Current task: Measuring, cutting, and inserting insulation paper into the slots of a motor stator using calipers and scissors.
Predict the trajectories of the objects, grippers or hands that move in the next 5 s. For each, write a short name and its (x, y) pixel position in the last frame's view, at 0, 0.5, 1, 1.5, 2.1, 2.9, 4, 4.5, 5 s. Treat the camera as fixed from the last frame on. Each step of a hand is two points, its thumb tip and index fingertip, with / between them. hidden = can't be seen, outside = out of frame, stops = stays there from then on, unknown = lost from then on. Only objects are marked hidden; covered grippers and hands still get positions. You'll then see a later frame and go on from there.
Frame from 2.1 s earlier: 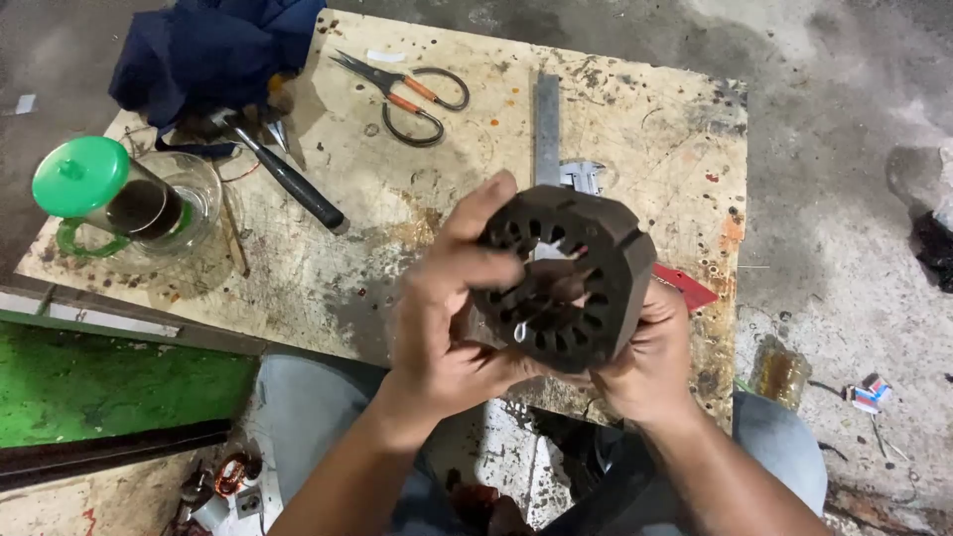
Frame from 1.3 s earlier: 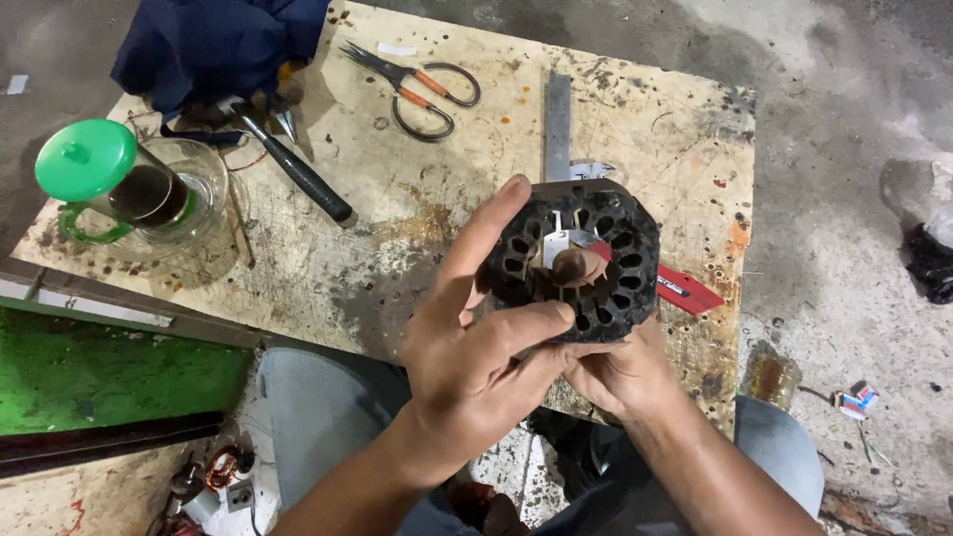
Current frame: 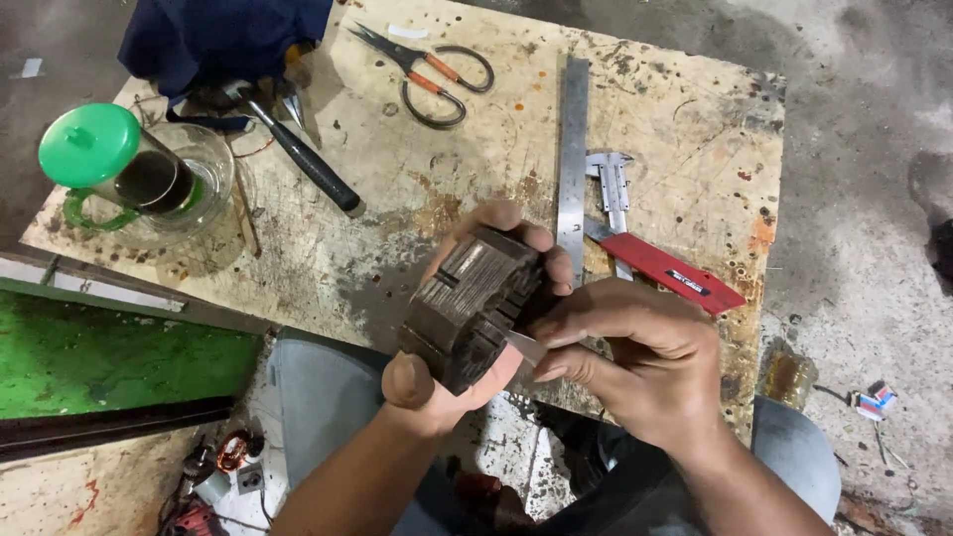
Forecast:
dark metal motor stator: (474, 307) (480, 290) (488, 281) (362, 221) (393, 243) stops
white insulation paper piece: (524, 345) (519, 335) (516, 315) (580, 286) (534, 284) (499, 303) stops
red utility knife: (669, 271) (669, 271) (669, 271) (669, 271) (669, 271) (669, 271) (814, 256) (643, 306) (517, 239)
yellow-handled pliers: (289, 92) (289, 92) (289, 92) (289, 92) (289, 92) (289, 92) outside (591, 318) (634, 306)
left hand: (409, 369)/(514, 217) (414, 307)/(527, 218) (459, 340)/(514, 209) (357, 222)/(364, 154) (422, 272)/(414, 225) (421, 271)/(426, 245) outside (637, 192)/(647, 192) (525, 237)/(572, 245)
right hand: (546, 376)/(551, 334) (524, 365)/(540, 331) (522, 340)/(541, 318) (607, 308)/(614, 297) (552, 310)/(549, 302) (529, 334)/(541, 286) (803, 304)/(805, 268) (637, 378)/(612, 374) (600, 346)/(711, 264)

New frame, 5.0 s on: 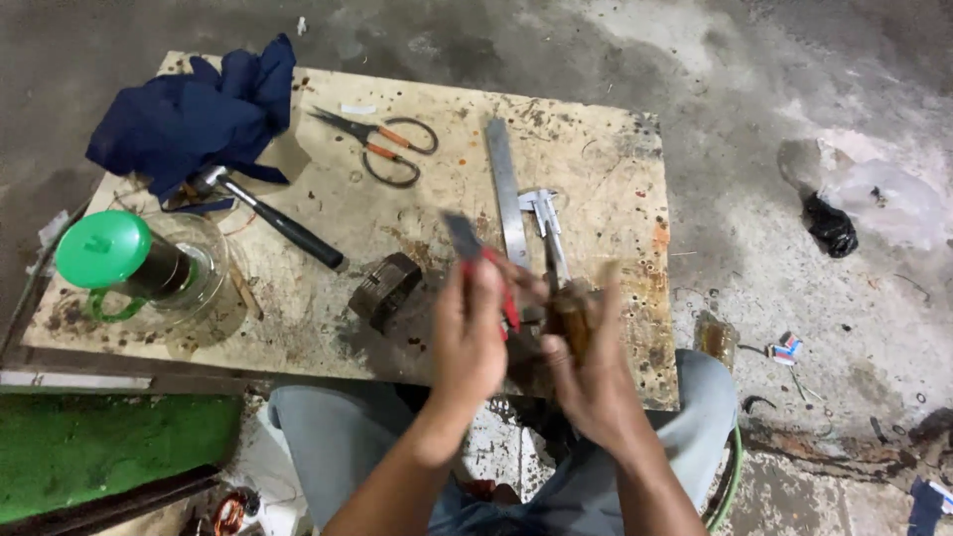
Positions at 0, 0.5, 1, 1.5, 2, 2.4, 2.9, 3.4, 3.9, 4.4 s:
red utility knife: (484, 275) (539, 330) (531, 338) (530, 335) (522, 337) (504, 337) (496, 342) (476, 332) (539, 357) (562, 304)
yellow-handled pliers: (567, 305) (612, 343) (599, 341) (598, 340) (641, 231) (677, 193) (662, 211) (590, 212) stops
left hand: (488, 272)/(520, 272) (550, 353)/(560, 277) (545, 354)/(562, 287) (540, 351)/(558, 284) (535, 352)/(546, 278) (514, 352)/(519, 279) (511, 346)/(516, 279) (479, 330)/(479, 274) (530, 353)/(544, 299) (473, 352)/(481, 317)
right hand: (551, 337)/(612, 269) (584, 364)/(576, 319) (578, 365)/(568, 315) (573, 363)/(562, 346) (633, 258)/(645, 194) (662, 226)/(673, 163) (650, 225)/(664, 179) (497, 371)/(498, 327) (547, 381)/(563, 363) (546, 324)/(554, 283)

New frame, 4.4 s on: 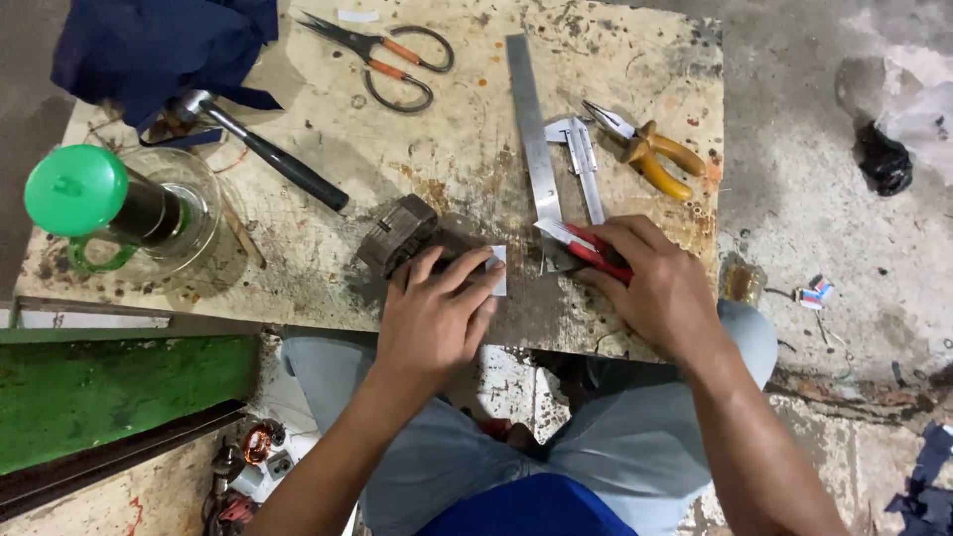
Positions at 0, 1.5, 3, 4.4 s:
white insulation paper piece: (496, 270) (504, 278) (502, 260) (517, 280)
red utility knife: (596, 255) (607, 392) (665, 404) (564, 402)
steel try square: (536, 156) (524, 263) (644, 249) (497, 258)
left hand: (493, 305)/(503, 268) (495, 296)/(486, 244) (499, 320)/(488, 254) (512, 319)/(497, 239)
right hand: (575, 275)/(587, 229) (560, 403)/(579, 376) (621, 390)/(655, 338) (518, 399)/(536, 350)

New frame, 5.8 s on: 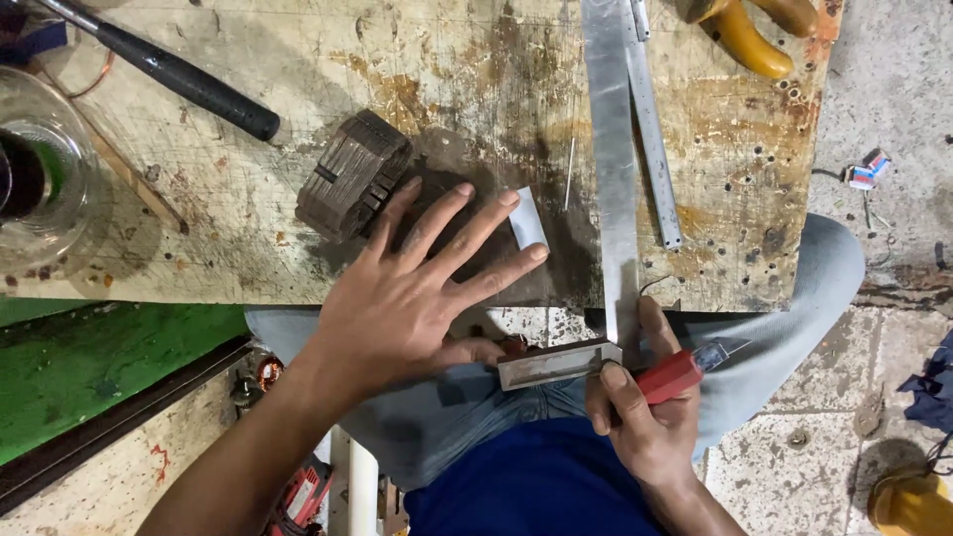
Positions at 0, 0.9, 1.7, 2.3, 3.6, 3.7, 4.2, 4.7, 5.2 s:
white insulation paper piece: (526, 220) (514, 215) (520, 215) (546, 221) stops
red utility knife: (669, 377) (711, 388) (708, 377) (696, 384) (634, 382) stops
steel try square: (615, 179) (660, 168) (656, 169) (627, 178) (513, 209) stops
left hand: (503, 362)/(538, 246) (526, 237)/(509, 204) (520, 349)/(537, 237) (492, 262)/(476, 192) (536, 294)/(537, 218) (537, 293)/(536, 219) (537, 292)/(532, 221) stops
right hand: (612, 372)/(648, 302) (651, 381)/(688, 311) (652, 369)/(681, 300) (635, 377)/(668, 305) (580, 382)/(588, 318) stops

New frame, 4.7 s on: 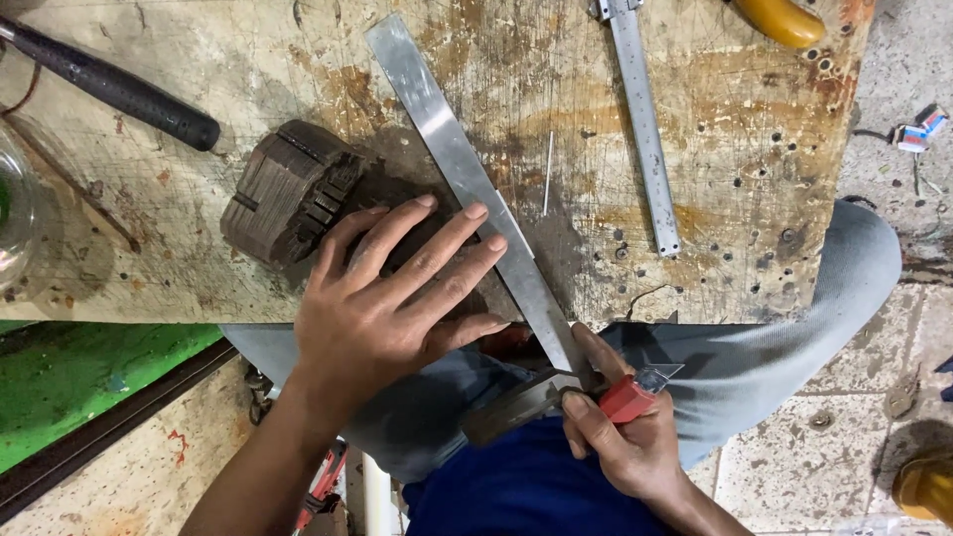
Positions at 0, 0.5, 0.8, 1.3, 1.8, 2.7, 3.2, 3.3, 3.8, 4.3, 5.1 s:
left hand: (509, 313)/(500, 237) (512, 310)/(503, 235) (511, 310)/(501, 234) (511, 336)/(500, 233) (451, 275)/(501, 242) (476, 302)/(491, 277) (469, 283)/(492, 274) (470, 281)/(493, 273) (461, 272)/(496, 271) (473, 283)/(496, 271) (465, 284)/(506, 273)

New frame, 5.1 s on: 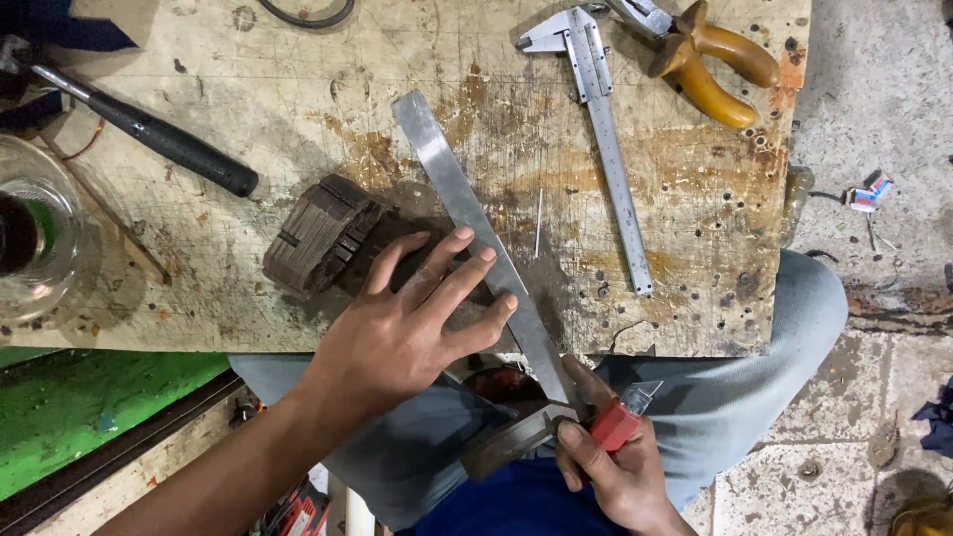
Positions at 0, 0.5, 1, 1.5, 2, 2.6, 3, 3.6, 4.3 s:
red utility knife: (615, 423) (617, 427) (608, 417) (607, 417) (647, 410) (638, 380) (653, 379) (628, 331) (593, 330)
left hand: (470, 313)/(506, 304) (455, 310)/(508, 306) (459, 321)/(510, 309) (454, 322)/(506, 310) (458, 316)/(513, 304) (461, 319)/(501, 310) (481, 316)/(494, 318) (494, 312)/(498, 316) (484, 308)/(498, 312)
right hand: (566, 426)/(572, 358) (564, 422)/(573, 355) (560, 418)/(564, 357) (559, 423)/(561, 362) (646, 416)/(618, 368) (640, 405)/(661, 347) (632, 378)/(617, 306) (589, 329)/(592, 250) (553, 341)/(555, 255)

